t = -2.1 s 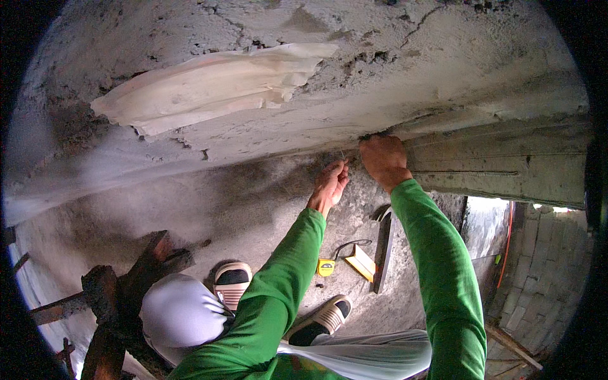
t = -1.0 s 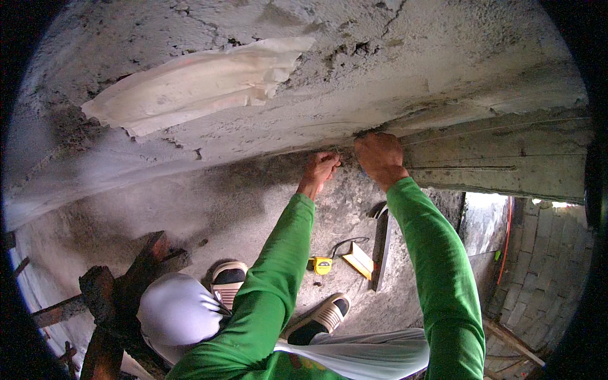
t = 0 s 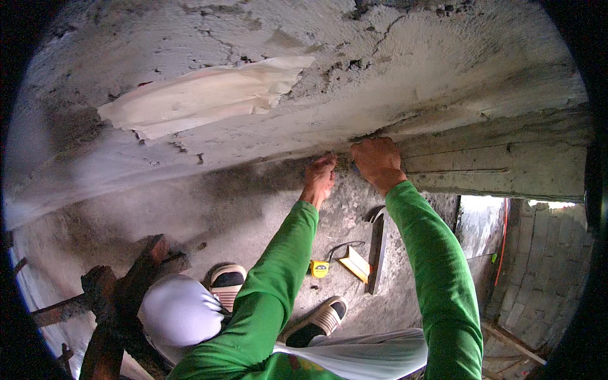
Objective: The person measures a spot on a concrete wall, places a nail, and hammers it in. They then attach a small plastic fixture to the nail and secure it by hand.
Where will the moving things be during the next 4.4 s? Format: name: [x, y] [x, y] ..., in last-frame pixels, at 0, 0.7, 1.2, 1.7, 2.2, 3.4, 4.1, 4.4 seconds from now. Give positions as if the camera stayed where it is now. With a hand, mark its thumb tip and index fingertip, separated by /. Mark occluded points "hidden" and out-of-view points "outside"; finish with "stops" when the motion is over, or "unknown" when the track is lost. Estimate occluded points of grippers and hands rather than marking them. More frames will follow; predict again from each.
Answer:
left hand: [332, 157]/[334, 158] [331, 160]/[332, 159] [331, 161]/[335, 159] [330, 165]/[333, 158] [335, 164]/[330, 157] [335, 183]/[324, 171] [327, 188]/[320, 164] [324, 183]/[321, 165]
right hand: [361, 155]/[362, 154] [359, 197]/[371, 188] [365, 178]/[361, 181] [331, 226]/[333, 232] [308, 272]/[308, 271] [321, 218]/[323, 221] [312, 249]/[314, 226] [344, 175]/[357, 157]

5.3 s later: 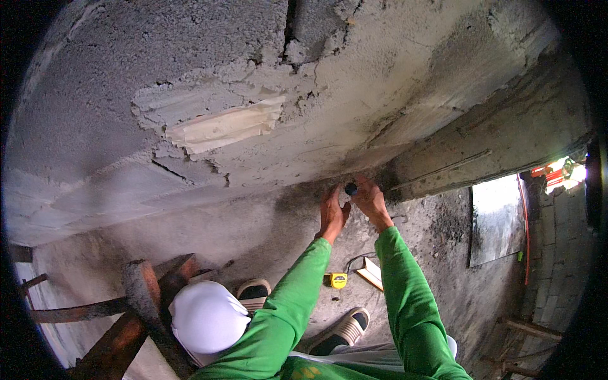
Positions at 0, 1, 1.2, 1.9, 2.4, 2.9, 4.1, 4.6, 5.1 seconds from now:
yellow tape measure: [338, 280] [338, 280] [338, 280] [338, 280] [338, 280] [339, 281] [328, 260] [316, 264] [322, 271]
left hand: [346, 203]/[338, 187] [341, 199]/[340, 183] [341, 199]/[340, 184] [339, 196]/[339, 182] [344, 198]/[337, 181] [320, 199]/[318, 188] [320, 242]/[323, 248] [334, 251]/[318, 259] [343, 269]/[337, 275]
right hand: [352, 192]/[355, 180] [348, 197]/[350, 183] [347, 197]/[349, 182] [352, 200]/[352, 183] [355, 202]/[358, 184] [330, 284]/[348, 275] [345, 260]/[332, 266] [368, 254]/[363, 256] [396, 266]/[404, 261]

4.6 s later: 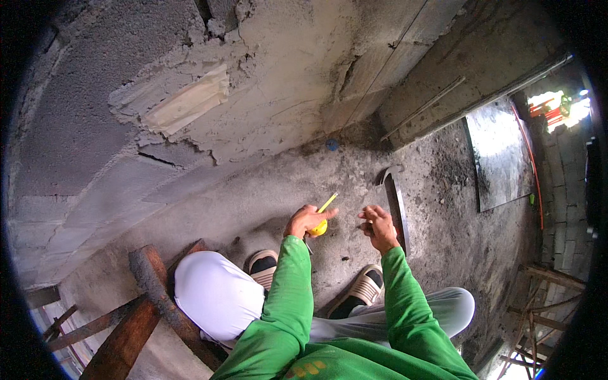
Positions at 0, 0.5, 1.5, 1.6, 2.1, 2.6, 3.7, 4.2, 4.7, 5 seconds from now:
yellow tape measure: [317, 226] [322, 230] [397, 232] [399, 232] [400, 209] [392, 202] stops
left hand: [334, 210]/[321, 222] [343, 225]/[339, 233] [348, 171]/[361, 176] [351, 175]/[361, 178] [335, 190]/[336, 191] stops
right hand: [369, 208]/[364, 211] [401, 217]/[408, 211] [390, 231]/[388, 227] [392, 228]/[391, 225] [394, 200]/[396, 205] [387, 191]/[387, 194] stops

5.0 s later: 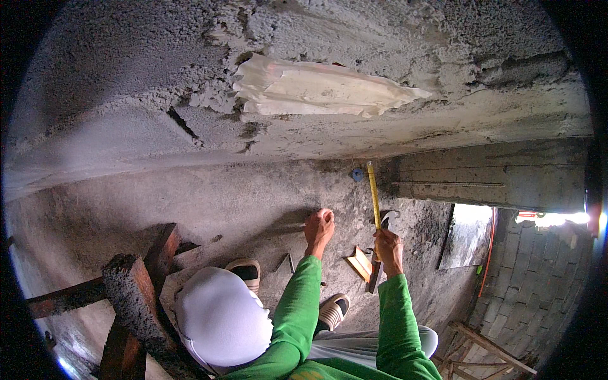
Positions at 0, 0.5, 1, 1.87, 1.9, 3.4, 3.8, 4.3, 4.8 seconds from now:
yellow tape measure: [381, 245] [380, 244] [380, 244] [382, 244] [382, 244] [381, 244] [382, 244] [381, 245] [332, 271]
left hand: [330, 212]/[326, 212] [330, 212]/[330, 212] [330, 211]/[327, 212] [330, 212]/[327, 213] [330, 212]/[327, 213] [330, 212]/[329, 213] [329, 211]/[330, 212] [330, 212]/[328, 213] [322, 195]/[318, 194]
right hand: [380, 231]/[376, 236] [378, 231]/[375, 236] [378, 231]/[375, 234] [380, 232]/[377, 235] [380, 231]/[377, 235] [380, 231]/[377, 235] [380, 231]/[376, 235] [380, 232]/[377, 237] [323, 264]/[326, 264]

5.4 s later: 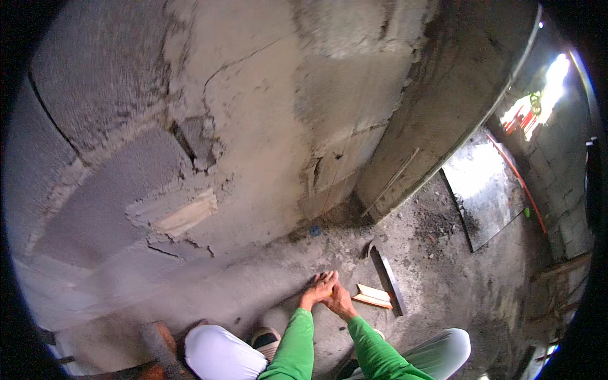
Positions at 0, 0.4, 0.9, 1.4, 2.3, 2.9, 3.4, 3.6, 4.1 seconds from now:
left hand: [334, 276]/[329, 267] [301, 247]/[301, 245] [306, 251]/[308, 247] [295, 237]/[296, 236] [306, 235]/[310, 236] [314, 227]/[319, 226] stops
right hand: [318, 295]/[330, 277] [319, 301]/[321, 291] [330, 278]/[331, 272] [346, 266]/[344, 260] [360, 186]/[356, 180] [345, 215]/[344, 211] [322, 211]/[321, 207] [325, 210]/[324, 206] [332, 211]/[329, 205]

